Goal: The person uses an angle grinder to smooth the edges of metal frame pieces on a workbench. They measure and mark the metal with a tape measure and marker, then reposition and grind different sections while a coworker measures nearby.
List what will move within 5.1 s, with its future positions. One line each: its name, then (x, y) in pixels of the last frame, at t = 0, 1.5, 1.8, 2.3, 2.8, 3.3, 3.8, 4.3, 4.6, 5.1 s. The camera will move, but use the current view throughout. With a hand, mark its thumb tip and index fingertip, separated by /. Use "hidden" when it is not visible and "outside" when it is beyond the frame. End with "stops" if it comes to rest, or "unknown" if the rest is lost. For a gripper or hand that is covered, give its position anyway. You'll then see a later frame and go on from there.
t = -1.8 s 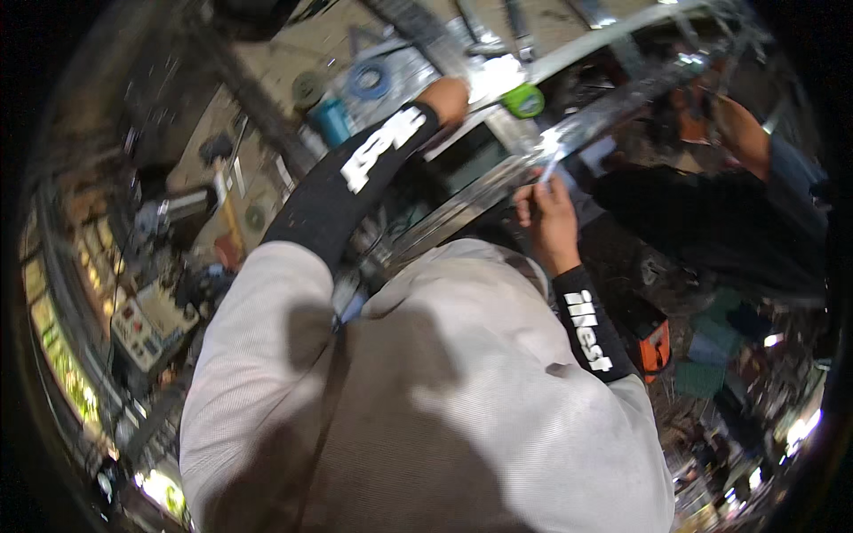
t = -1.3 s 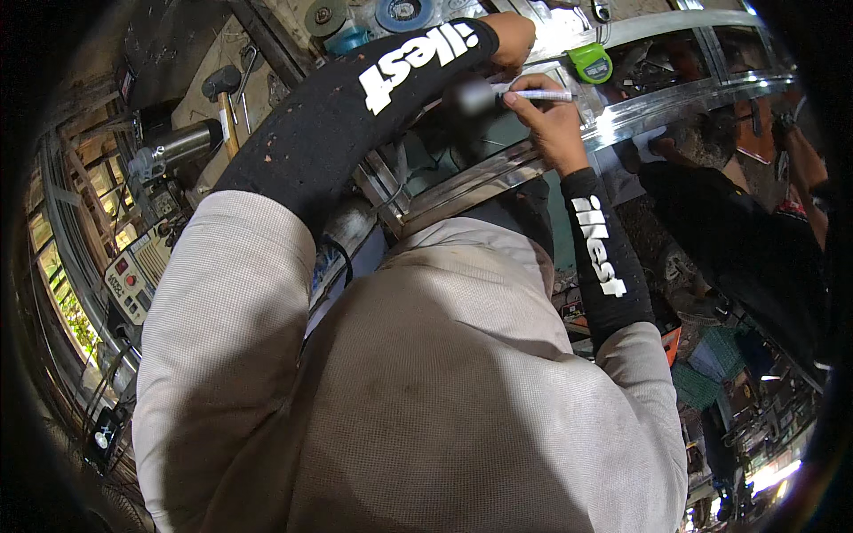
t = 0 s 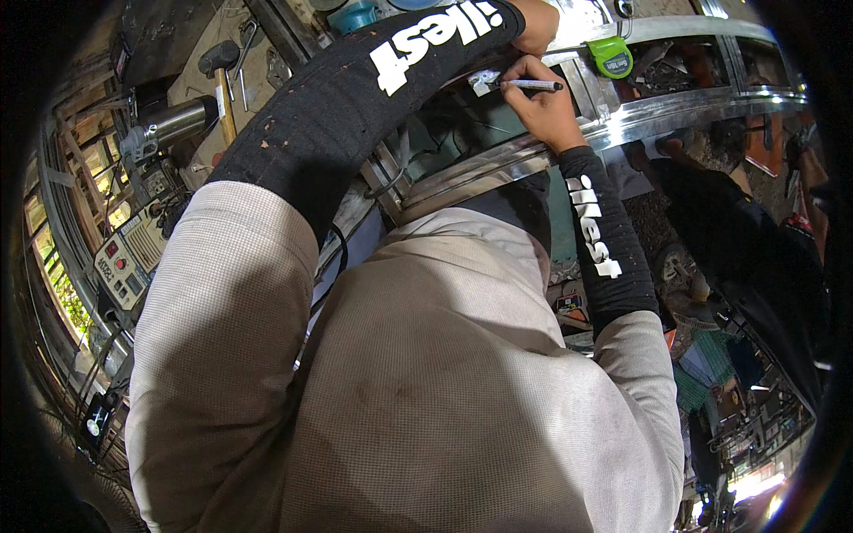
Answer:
green tape measure: (610, 57) (609, 54) (610, 35) (645, 8) outside outside stops
white marker pen: (530, 85) (628, 69) (638, 50) (679, 30) outside outside (517, 13) (513, 23) outside (426, 23)
metal triangle square: outside outside outside outside outside (505, 130) (500, 58) (491, 59) (493, 55) (503, 68)
left hand: (528, 51)/(530, 39) (530, 55)/(532, 53) outside outside outside (516, 153)/(515, 141) (520, 79)/(526, 78) (508, 84)/(509, 78) stops
right hand: (504, 86)/(512, 81) (597, 66)/(625, 38) (610, 52)/(628, 20) (643, 24)/outside outside outside (494, 41)/(510, 37) (487, 48)/(503, 44) (478, 0)/outside (428, 53)/(432, 48)

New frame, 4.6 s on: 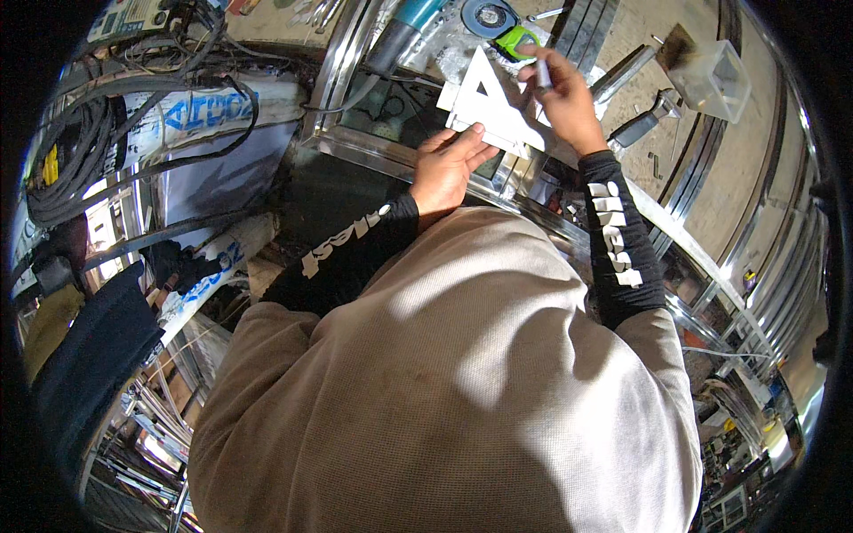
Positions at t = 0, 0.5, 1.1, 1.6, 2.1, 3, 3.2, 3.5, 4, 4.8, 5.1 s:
white marker pen: (542, 72) (476, 47) (458, 59) (504, 13) (633, 115) (382, 18) outside (241, 5) (219, 89) (279, 31) outside
metal triangle square: (488, 105) (483, 118) (481, 120) (484, 112) (445, 143) (341, 76) (289, 63) (231, 72) (206, 79) (254, 57) outside
left hand: (474, 130)/(482, 126) (478, 127)/(480, 130) (480, 127)/(480, 130) (479, 127)/(481, 131) (418, 153)/(433, 149) (361, 87)/(372, 87) (302, 72)/(317, 85) (262, 71)/(268, 84) (232, 95)/(240, 88) (270, 52)/(272, 55) outside
right hand: (524, 68)/(520, 55) (453, 64)/(459, 63) (441, 82)/(452, 79) (489, 18)/(500, 26) (650, 112)/(621, 96) (417, 13)/(377, 21) outside (261, 9)/(267, 17) (260, 92)/(261, 85) (296, 76)/(316, 35) (369, 160)/(395, 137)

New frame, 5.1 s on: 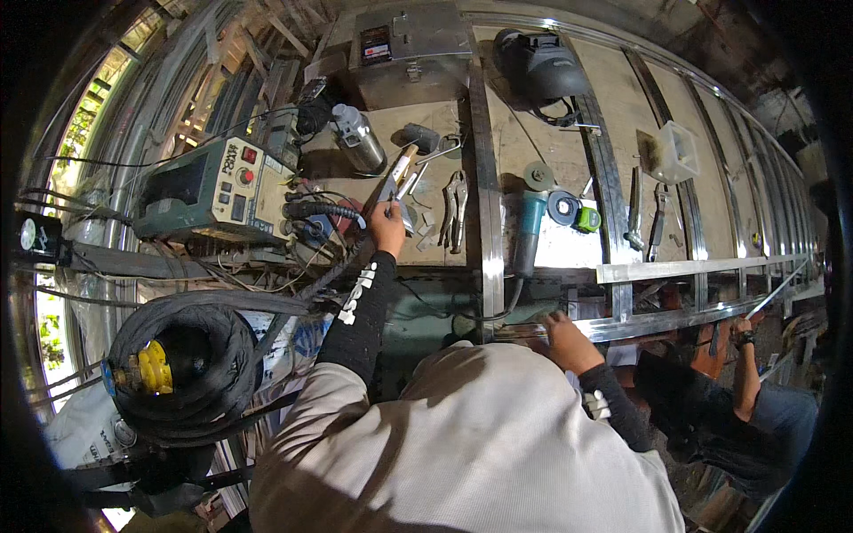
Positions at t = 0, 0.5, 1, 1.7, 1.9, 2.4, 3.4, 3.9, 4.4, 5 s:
white marker pen: (403, 189) (436, 208) (445, 211) stops
silver locking pliers: (453, 211) (453, 211) (455, 195) (446, 255) (488, 270) (531, 270) (557, 269) (559, 266) (559, 269) (566, 265)
left hand: (397, 203)/(393, 205) (444, 240)/(430, 224) (452, 224)/(440, 212) (458, 276)/(463, 256) (494, 306)/(505, 274) (521, 309)/(536, 290) (523, 280)/(525, 274) (529, 277)/(531, 267) (528, 277)/(534, 266) (546, 276)/(536, 263)
right hand: (534, 342)/(541, 319) (535, 354)/(540, 340) (536, 354)/(545, 338) (518, 333)/(516, 317) (498, 323)/(494, 311) (506, 327)/(524, 298) (477, 281)/(506, 260) (485, 280)/(501, 262) (479, 277)/(497, 264) (496, 291)/(504, 280)

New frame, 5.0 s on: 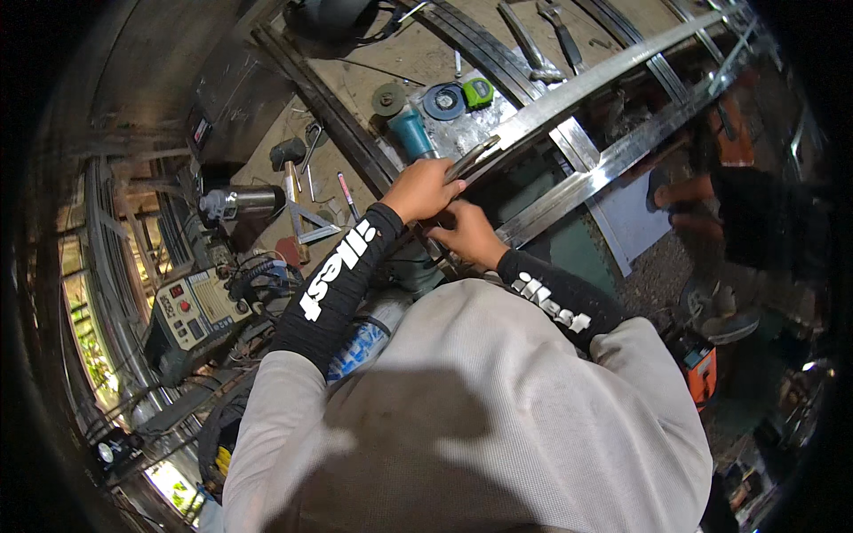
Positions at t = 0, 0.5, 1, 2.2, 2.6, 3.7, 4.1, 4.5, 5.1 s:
silver locking pliers: (468, 161) (480, 143) (466, 130) (507, 163) (513, 164) stops
teal angle grinder: (409, 132) (410, 126) (588, 178) (681, 162) (601, 174) (598, 181) stops
long flat metal bar: (593, 77) (620, 66) (638, 49) (643, 67) (630, 71) stops
left hand: (463, 184)/(449, 177) (460, 162)/(456, 164) (447, 147)/(448, 147) (499, 176)/(490, 172) (505, 179)/(497, 169) stops
right hand: (433, 228)/(436, 211) (422, 176)/(416, 169) (562, 237)/(567, 215) (705, 143)/(674, 152) (605, 142)/(601, 168) (595, 155)/(599, 174) (593, 155)/(597, 174) stops

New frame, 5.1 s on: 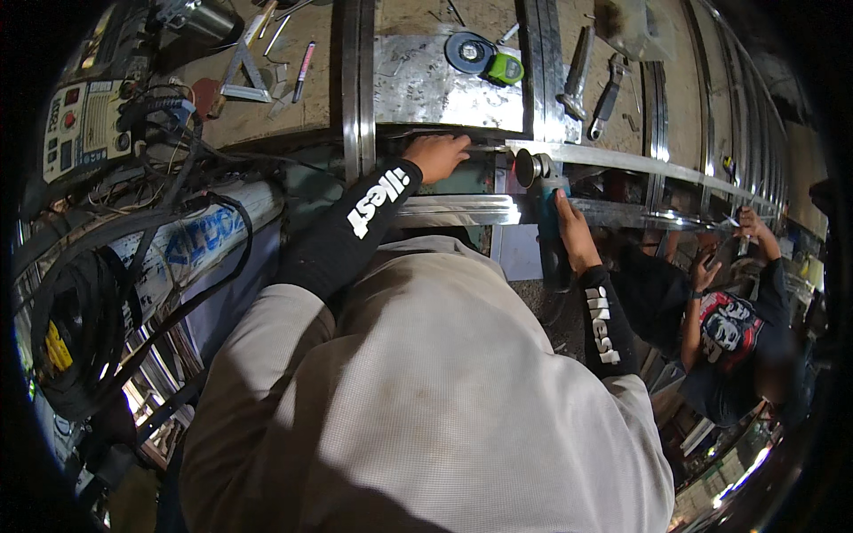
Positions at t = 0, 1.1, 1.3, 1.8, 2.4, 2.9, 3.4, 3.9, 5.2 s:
teal angle grinder: (548, 213) (551, 205) (550, 205) (551, 201) (550, 196) (550, 192) (549, 200) (549, 196) (553, 194)
right hand: (560, 190)/(545, 201) (561, 184)/(547, 195) (560, 182)/(548, 190) (562, 177)/(551, 187) (561, 172)/(551, 184) (560, 166)/(552, 178) (561, 178)/(548, 186) (560, 173)/(552, 184) (563, 170)/(556, 182)

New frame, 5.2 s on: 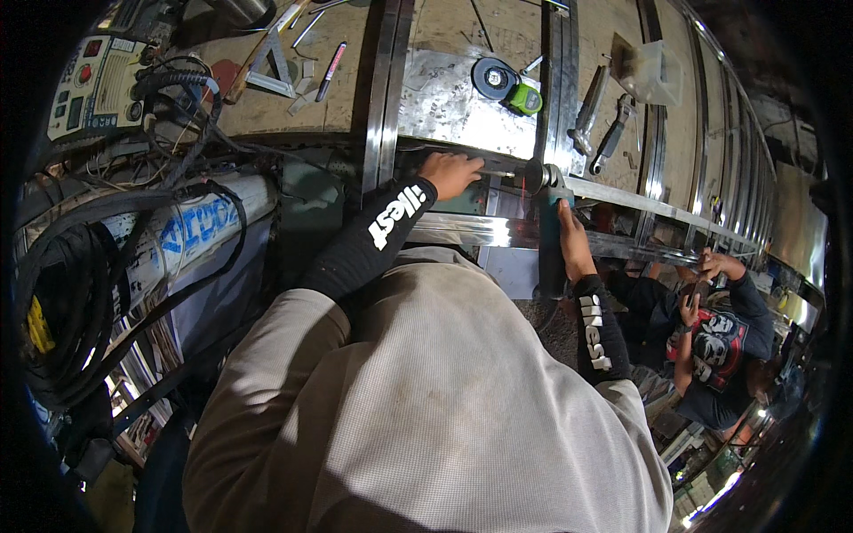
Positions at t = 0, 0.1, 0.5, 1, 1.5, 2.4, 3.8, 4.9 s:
right hand: (565, 200)/(555, 210) (561, 208)/(556, 214) (564, 205)/(553, 216) (561, 207)/(557, 215) (561, 216)/(551, 224) (561, 216)/(546, 225) (562, 210)/(550, 215) (564, 209)/(550, 216)

